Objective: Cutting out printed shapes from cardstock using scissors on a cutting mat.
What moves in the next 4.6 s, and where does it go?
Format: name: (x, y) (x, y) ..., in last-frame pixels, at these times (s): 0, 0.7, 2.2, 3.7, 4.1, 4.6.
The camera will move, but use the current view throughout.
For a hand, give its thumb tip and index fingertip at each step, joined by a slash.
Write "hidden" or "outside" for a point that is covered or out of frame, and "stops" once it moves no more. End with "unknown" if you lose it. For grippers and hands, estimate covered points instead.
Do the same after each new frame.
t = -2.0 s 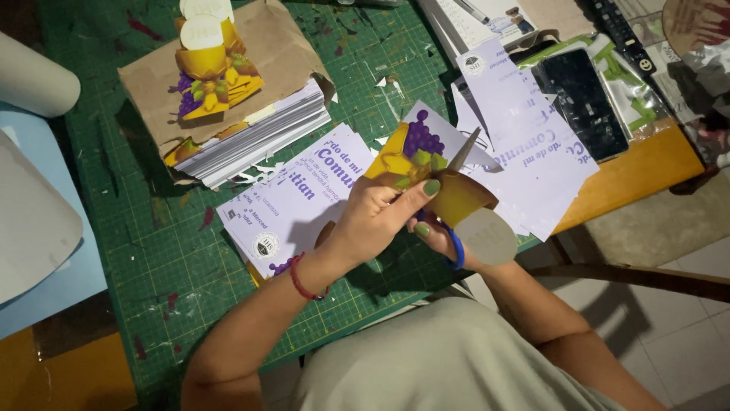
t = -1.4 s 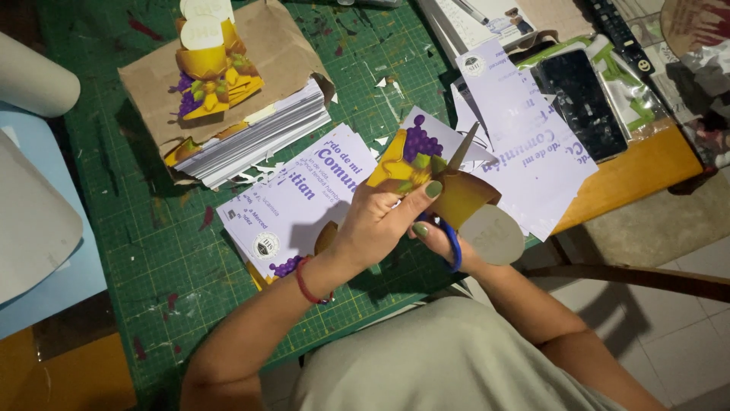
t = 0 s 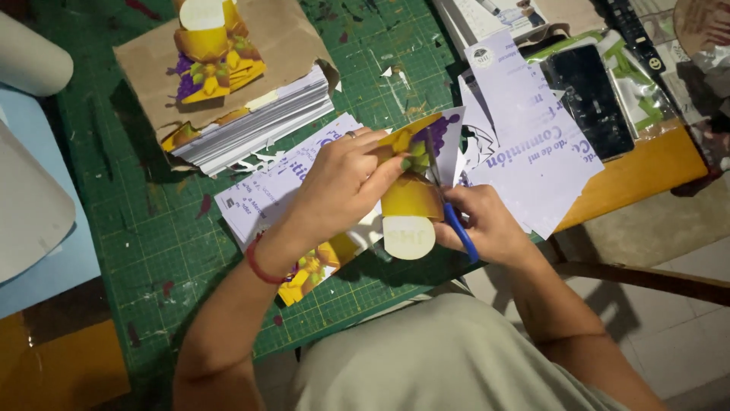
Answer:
blue-handled scissors: (443, 194) (438, 197) (447, 160) (452, 160) (448, 177) (453, 178)
cardstock print of golden chalice with grapes: (414, 179) (410, 184) (435, 183) (455, 183) (467, 183) (468, 185)
left hand: (404, 155)/(387, 184) (398, 161)/(387, 186) (425, 168)/(409, 189) (417, 172)/(408, 192) (428, 177)/(417, 206) (431, 175)/(425, 206)
right hand: (421, 230)/(438, 219) (423, 234)/(441, 223) (446, 242)/(440, 222) (498, 180)/(446, 192) (421, 217)/(421, 223) (413, 212)/(414, 209)

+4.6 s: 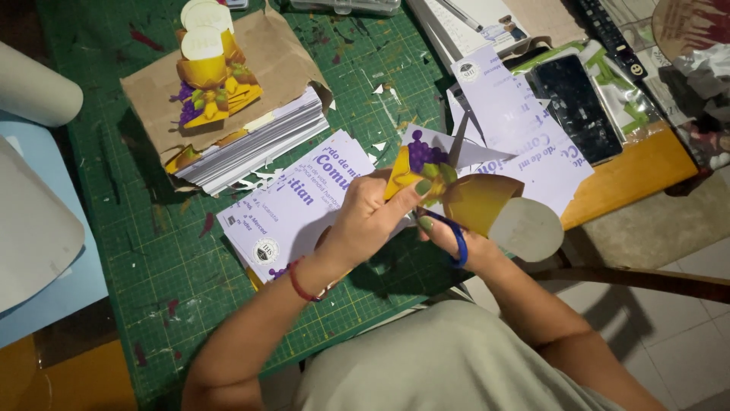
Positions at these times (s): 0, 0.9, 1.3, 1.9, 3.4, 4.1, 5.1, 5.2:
blue-handled scissors: (445, 186) (439, 178) (434, 187) (431, 201) (441, 184) (439, 185) (428, 204) (427, 205)
cardstock print of golden chalice with grapes: (456, 192) (430, 196) (413, 204) (397, 208) (448, 208) (428, 213) (386, 211) (387, 211)
left hand: (420, 184)/(416, 215) (406, 169)/(408, 188) (403, 167)/(397, 193) (392, 166)/(376, 200) (413, 187)/(421, 192) (406, 181)/(406, 198) (392, 167)/(375, 198) (393, 166)/(373, 198)
right hand: (407, 221)/(409, 218) (428, 237)/(423, 216) (417, 248)/(412, 218) (411, 246)/(426, 229) (466, 222)/(439, 208) (434, 247)/(424, 212) (407, 240)/(408, 225) (409, 240)/(409, 225)

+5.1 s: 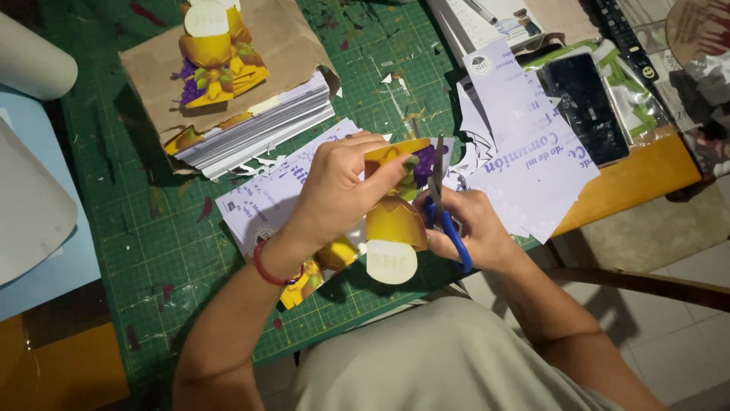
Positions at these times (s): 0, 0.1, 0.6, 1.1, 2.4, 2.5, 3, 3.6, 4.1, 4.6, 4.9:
blue-handled scissors: (438, 199) (437, 199) (438, 199) (436, 203) (443, 194) (443, 193) (443, 194) (452, 166) (444, 171) (445, 193) (439, 197)
cardstock print of golden chalice with grapes: (398, 203) (398, 203) (400, 207) (385, 208) (415, 213) (417, 213) (416, 210) (461, 217) (452, 222) (427, 213) (412, 218)
left hand: (406, 158)/(386, 190) (408, 157)/(385, 189) (410, 160)/(395, 191) (394, 165)/(382, 191) (416, 166)/(414, 183) (415, 169)/(414, 181) (414, 168)/(411, 183) (423, 183)/(416, 206) (419, 181)/(409, 205) (414, 163)/(412, 184) (406, 162)/(402, 183)
right hand: (416, 234)/(416, 219) (418, 234)/(417, 219) (412, 239)/(425, 230) (421, 242)/(427, 232) (416, 243)/(414, 221) (417, 241)/(416, 220) (422, 231)/(427, 220) (434, 224)/(433, 211) (430, 220)/(429, 204) (424, 229)/(421, 210) (416, 238)/(420, 217)

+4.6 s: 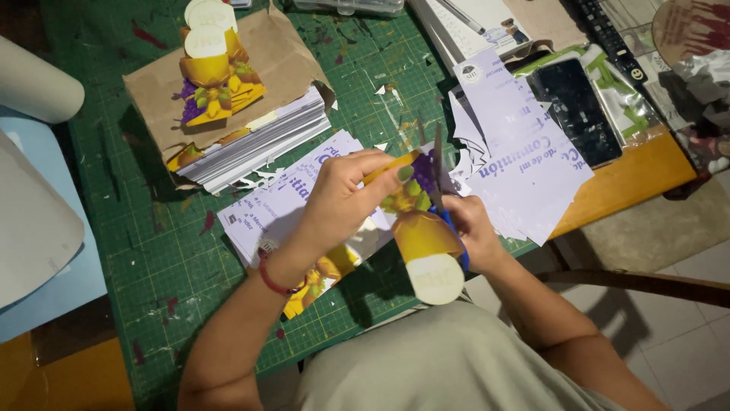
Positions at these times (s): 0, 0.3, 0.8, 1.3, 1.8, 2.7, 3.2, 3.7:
blue-handled scissors: (438, 199) (432, 202) (429, 205) (427, 206) (439, 174) (432, 182) (431, 181) (432, 176)
cardstock print of golden chalice with grapes: (420, 218) (405, 224) (396, 231) (387, 235) (448, 231) (447, 233) (489, 229) (502, 210)
left hand: (404, 171)/(404, 191) (397, 170)/(394, 190) (393, 174)/(388, 197) (383, 181)/(385, 196) (402, 183)/(400, 207) (414, 183)/(400, 207) (412, 175)/(411, 191) (412, 176)/(408, 203)
right hand: (419, 234)/(416, 216) (411, 243)/(415, 223) (410, 238)/(417, 230) (414, 245)/(420, 235) (408, 227)/(408, 210) (425, 229)/(419, 212) (430, 229)/(427, 216) (446, 238)/(444, 230)

